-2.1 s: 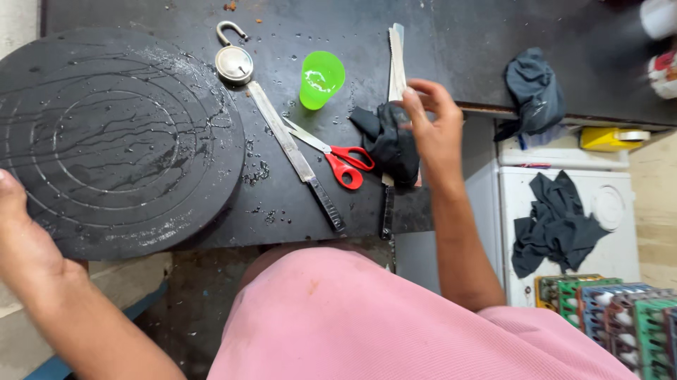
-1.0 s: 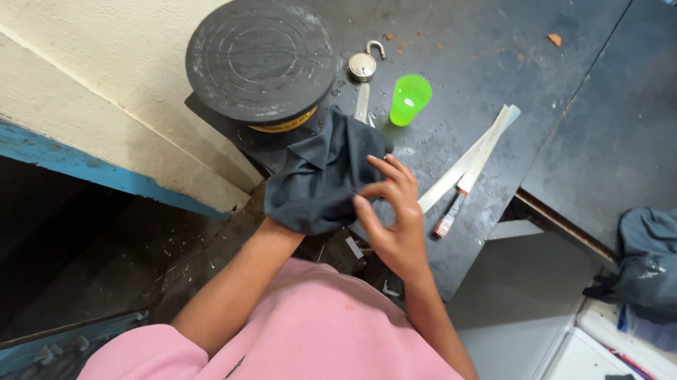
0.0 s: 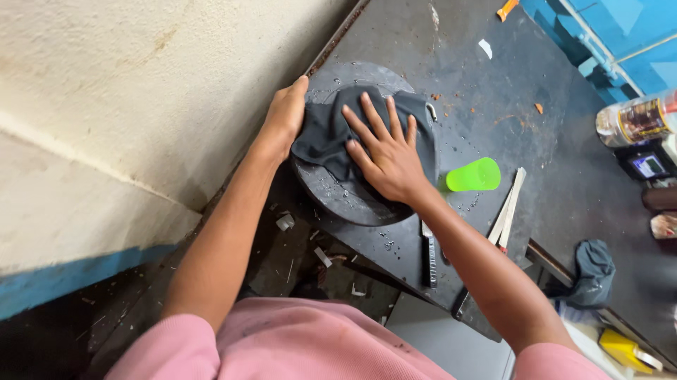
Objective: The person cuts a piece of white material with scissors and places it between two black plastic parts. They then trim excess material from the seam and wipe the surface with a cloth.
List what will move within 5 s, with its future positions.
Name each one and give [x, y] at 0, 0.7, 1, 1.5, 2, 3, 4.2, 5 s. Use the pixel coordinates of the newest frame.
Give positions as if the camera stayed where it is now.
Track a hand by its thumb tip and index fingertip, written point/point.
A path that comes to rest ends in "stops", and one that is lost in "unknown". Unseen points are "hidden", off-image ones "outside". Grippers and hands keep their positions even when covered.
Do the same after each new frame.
round black turntable: [362, 144] [360, 162] [354, 151] [352, 144] [357, 149] [370, 152] [360, 147] [361, 142]
dark grey cloth: [354, 132] [352, 82] [343, 166] [327, 130] [369, 134] [341, 187] [348, 173] [424, 168]
left hand: [306, 63]/[324, 80] [300, 82]/[304, 94] [309, 74]/[311, 93] [319, 66]/[325, 90] [326, 63]/[328, 86] [348, 64]/[351, 82] [362, 62]/[350, 87] [320, 84]/[324, 93]
right hand: [353, 145]/[348, 109] [355, 88]/[368, 54] [349, 206]/[354, 165] [304, 149]/[320, 113] [351, 118]/[369, 87] [338, 214]/[338, 175] [328, 145]/[361, 109] [439, 113]/[421, 121]

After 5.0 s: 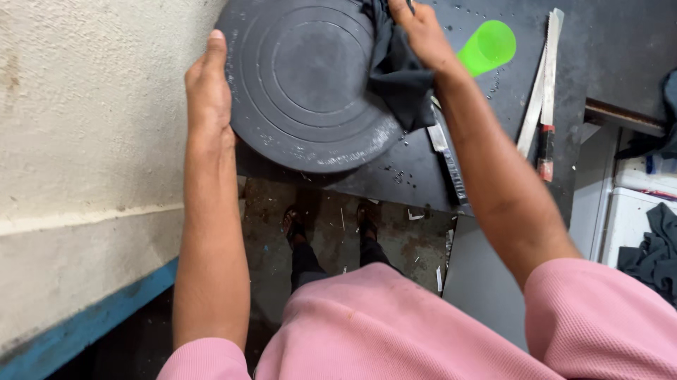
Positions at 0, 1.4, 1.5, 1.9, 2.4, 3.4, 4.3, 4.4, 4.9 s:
round black turntable: [315, 69] [328, 80] [332, 81] [343, 79] stops
dark grey cloth: [400, 65] [402, 42] [405, 58] [363, 138] [458, 175] [498, 246] [492, 297] [499, 308] [538, 270]
left hand: [216, 22]/[241, 30] [243, 60]/[250, 83] [245, 77]/[254, 92] [298, 142]/[286, 140] [426, 170]/[413, 158] [465, 285]/[481, 239] [481, 274]/[474, 277] [494, 270]/[493, 273] [545, 257]/[551, 226]
right hand: outside/[377, 5] [420, 32]/[403, 30] [424, 52]/[410, 43] [382, 142]/[393, 118] [503, 167]/[497, 144] [545, 252]/[560, 233] [527, 282]/[530, 273] [520, 295]/[522, 275] [656, 227]/[611, 185]

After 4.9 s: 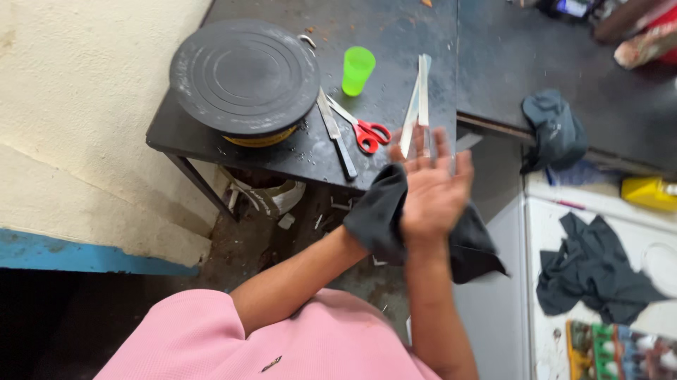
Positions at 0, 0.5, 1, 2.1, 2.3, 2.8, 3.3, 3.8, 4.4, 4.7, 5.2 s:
round black turntable: [245, 77] [245, 77] [245, 77] [257, 88] [260, 87] [261, 90] [259, 86] [249, 71] [258, 81] [252, 78] [259, 83]
dark grey cloth: [407, 222] [293, 166] [317, 155] [281, 51] [314, 109] [250, 52] [271, 103] [237, 91] [267, 98] [255, 101] [295, 96]
left hand: [416, 214]/[420, 191] [314, 155]/[319, 135] [357, 176]/[362, 159] [199, 57]/[223, 70] [198, 57]/[224, 70] [190, 60]/[216, 68] [194, 48]/[211, 73] [184, 46]/[211, 63] [201, 55]/[224, 72] [194, 69]/[202, 80] [222, 44]/[232, 61]
right hand: [462, 158]/[432, 136] [270, 190]/[276, 158] [319, 138]/[319, 115] [280, 50]/[282, 29] [307, 124]/[315, 100] [217, 73]/[220, 43] [249, 121]/[247, 104] [207, 134]/[201, 85] [240, 155]/[223, 106] [224, 154]/[209, 111] [289, 159]/[264, 123]

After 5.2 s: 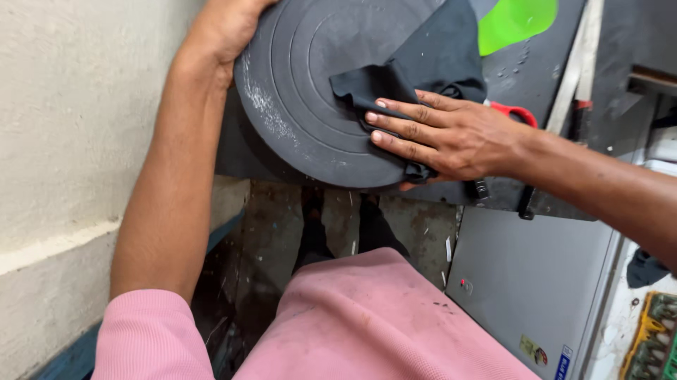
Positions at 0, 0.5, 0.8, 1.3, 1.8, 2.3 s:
dark grey cloth: [421, 84] [370, 106] [363, 105] [415, 77] [349, 102] [392, 85]
left hand: outside [245, 33]/[242, 38] [259, 40]/[240, 41] outside [233, 65]/[257, 80] outside
right hand: [407, 184]/[373, 136] [316, 191]/[290, 135] [343, 202]/[297, 140] [398, 191]/[355, 135] [308, 187]/[282, 127] [368, 197]/[328, 146]

